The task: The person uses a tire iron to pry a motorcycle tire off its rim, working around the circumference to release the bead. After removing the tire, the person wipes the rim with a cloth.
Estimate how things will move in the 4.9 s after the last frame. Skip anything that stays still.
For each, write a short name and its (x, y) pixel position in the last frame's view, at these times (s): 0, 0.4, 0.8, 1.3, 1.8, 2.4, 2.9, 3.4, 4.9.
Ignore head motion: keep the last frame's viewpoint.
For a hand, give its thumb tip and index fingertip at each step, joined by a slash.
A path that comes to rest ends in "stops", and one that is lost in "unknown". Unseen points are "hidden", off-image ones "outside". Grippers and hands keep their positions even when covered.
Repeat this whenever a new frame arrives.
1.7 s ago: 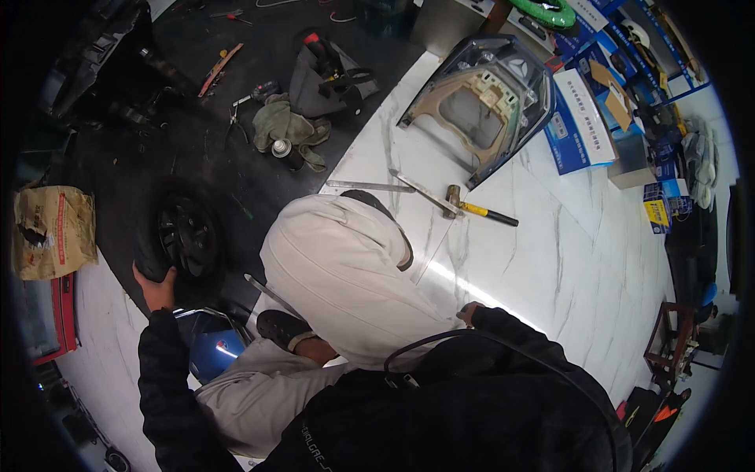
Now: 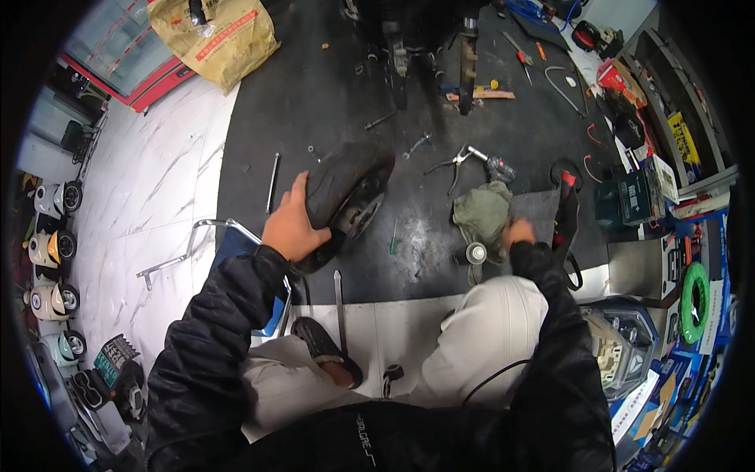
black motorcycle wheel with tire: (342, 206) (333, 198) (323, 202) (325, 204) (320, 206) (375, 199) (386, 195) (361, 224) (320, 222)
olive green cloth: (481, 215) (516, 291) (534, 345) (512, 326) hidden hidden hidden hidden hidden
left hand: (324, 231)/(301, 172) (303, 223)/(283, 170) (286, 232)/(262, 180) (299, 235)/(268, 189) (311, 218)/(268, 181) (302, 230)/(290, 205) (307, 229)/(296, 194) (327, 267)/(318, 213) (317, 252)/(270, 225)
right hand: (505, 221)/(515, 219) (717, 289)/(727, 279) (505, 349)/(509, 346) (521, 273)/(522, 273) (367, 266)/(377, 253) (405, 220)/(432, 185) (428, 219)/(449, 188) (407, 219)/(409, 175) (410, 266)/(412, 243)

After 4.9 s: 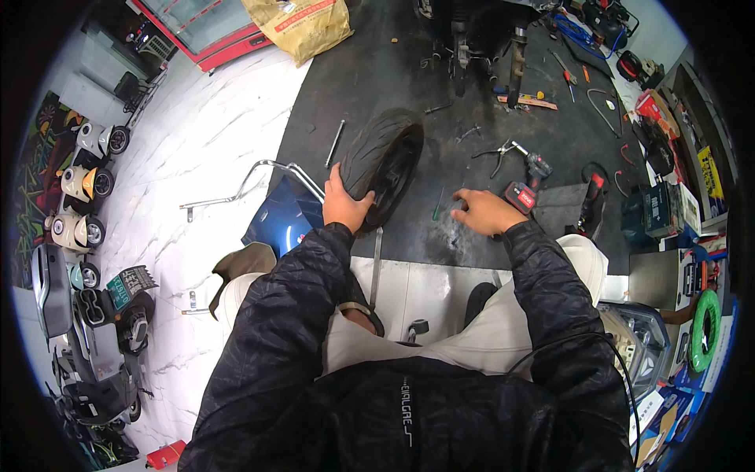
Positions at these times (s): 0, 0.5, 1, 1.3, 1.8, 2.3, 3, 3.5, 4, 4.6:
black motorcycle wheel with tire: (381, 168) (363, 166) (406, 155) (400, 154) (384, 171) (417, 151) (398, 204) (410, 200) (408, 150) (404, 184)
left hand: (373, 194)/(336, 162) (368, 130)/(364, 90) (409, 149)/(411, 119) (384, 159)/(389, 120) (368, 187)/(364, 154) (396, 183)/(401, 106) (412, 167)/(371, 161) (413, 219)/(400, 177) (401, 178)/(392, 123) (386, 193)/(371, 156)
right hand: (453, 214)/(457, 200) (471, 173)/(474, 164) (461, 173)/(464, 165) (447, 183)/(457, 154) (394, 192)/(391, 144) (449, 186)/(448, 109) (414, 217)/(415, 196) (422, 213)/(415, 172) (422, 132)/(418, 106) (429, 180)/(424, 140)

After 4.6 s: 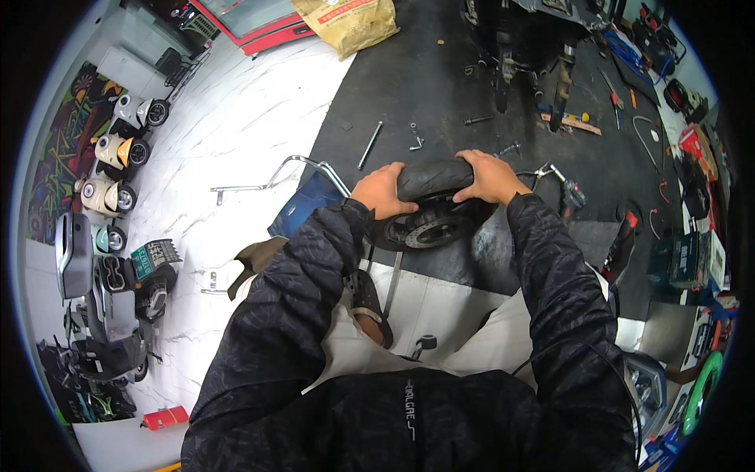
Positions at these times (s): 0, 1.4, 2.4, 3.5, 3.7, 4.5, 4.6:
black motorcycle wheel with tire: (432, 202) (450, 233) (441, 259) (420, 241) (438, 220) (435, 275) (441, 266)
left hand: (411, 208)/(401, 168) (403, 231)/(425, 188) (417, 256)/(444, 210) (335, 254)/(353, 175) (372, 238)/(392, 158) (402, 279)/(428, 235) (408, 274)/(433, 224)
right hand: (457, 201)/(457, 158) (467, 251)/(489, 200) (455, 275)/(469, 218) (512, 283)/(533, 210) (501, 275)/(536, 194) (453, 293)/(461, 240) (464, 294)/(473, 236)

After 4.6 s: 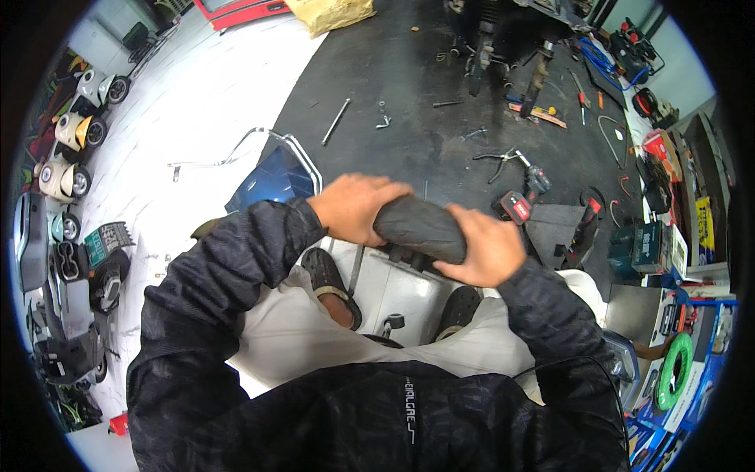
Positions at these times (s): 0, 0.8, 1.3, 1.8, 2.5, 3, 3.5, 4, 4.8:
black motorcycle wheel with tire: (419, 235) (418, 226) (436, 187) (432, 213) (411, 221) (472, 28) (431, 185) (435, 226) (439, 137)
left hand: (384, 243)/(411, 191) (393, 233)/(419, 185) (400, 200)/(418, 138) (415, 216)/(431, 160) (350, 233)/(356, 200) (385, 19)/outside (406, 194)/(417, 132) (415, 232)/(427, 189) (442, 96)/(423, 67)
right hand: (442, 264)/(451, 205) (434, 245)/(436, 193) (465, 219)/(485, 151) (450, 234)/(470, 182) (442, 230)/(451, 179) (632, 104)/(648, 26) (462, 201)/(482, 145) (447, 249)/(455, 194) (467, 163)/(482, 80)

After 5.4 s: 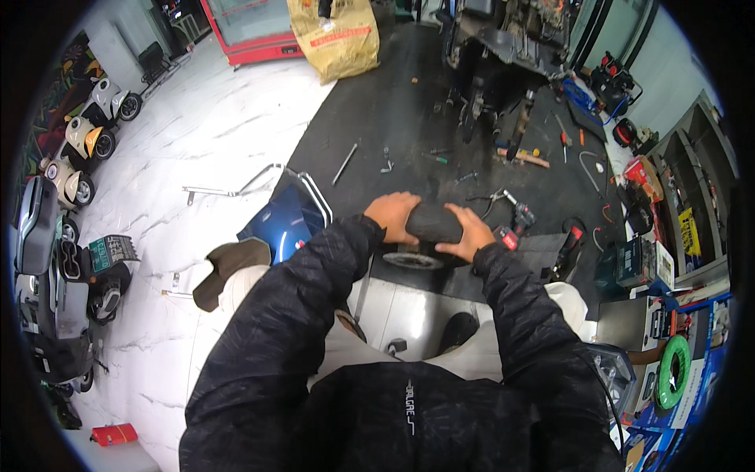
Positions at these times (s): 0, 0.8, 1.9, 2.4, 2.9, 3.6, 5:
black motorcycle wheel with tire: (427, 234) (408, 239) (457, 171) (423, 222) (420, 261) (460, 135) (462, 169)
left hand: (414, 240)/(417, 202) (394, 250)/(411, 195) (388, 206)/(401, 131) (420, 210)/(423, 166) (411, 256)/(427, 221) (453, 169)/(451, 62) (399, 186)/(427, 99)
right hand: (439, 247)/(448, 205) (421, 242)/(435, 194) (499, 233)/(511, 138) (442, 226)/(456, 181) (447, 272)/(448, 234) (552, 183)/(594, 110) (503, 206)/(552, 142)

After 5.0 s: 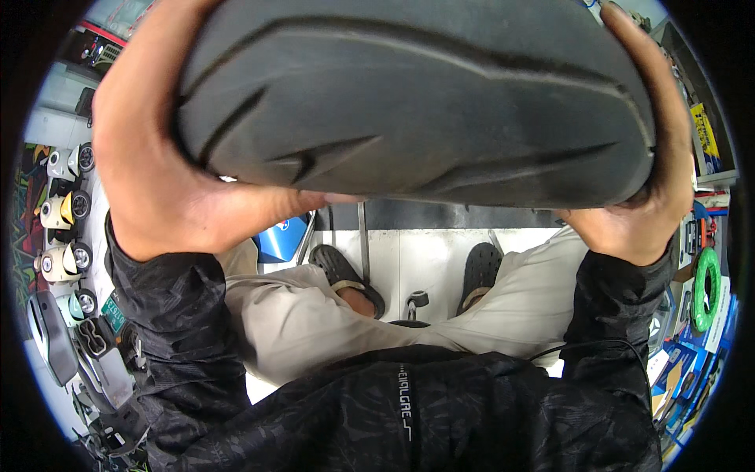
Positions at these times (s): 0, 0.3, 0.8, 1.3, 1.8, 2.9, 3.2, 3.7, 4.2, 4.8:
black motorcycle wheel with tire: (413, 104) (409, 190) (400, 244) (400, 170) (410, 163) (460, 91) (413, 163) (414, 175) (446, 88) (416, 179)
left hand: (321, 161)/(293, 1) (375, 209)/(382, 143) (391, 234)/(396, 186) (351, 207)/(335, 140) (374, 197)/(358, 118) (362, 150)/(361, 41) (397, 174)/(388, 120) (360, 193)/(350, 152) (374, 136)/(356, 29) (399, 177)/(407, 124)
right hand: (512, 152)/(593, 22) (447, 213)/(439, 155) (424, 247)/(415, 188) (463, 198)/(452, 136) (458, 185)/(457, 121) (516, 156)/(553, 44) (444, 179)/(454, 120) (445, 149)/(452, 121) (520, 153)/(548, 60) (438, 179)/(439, 128)

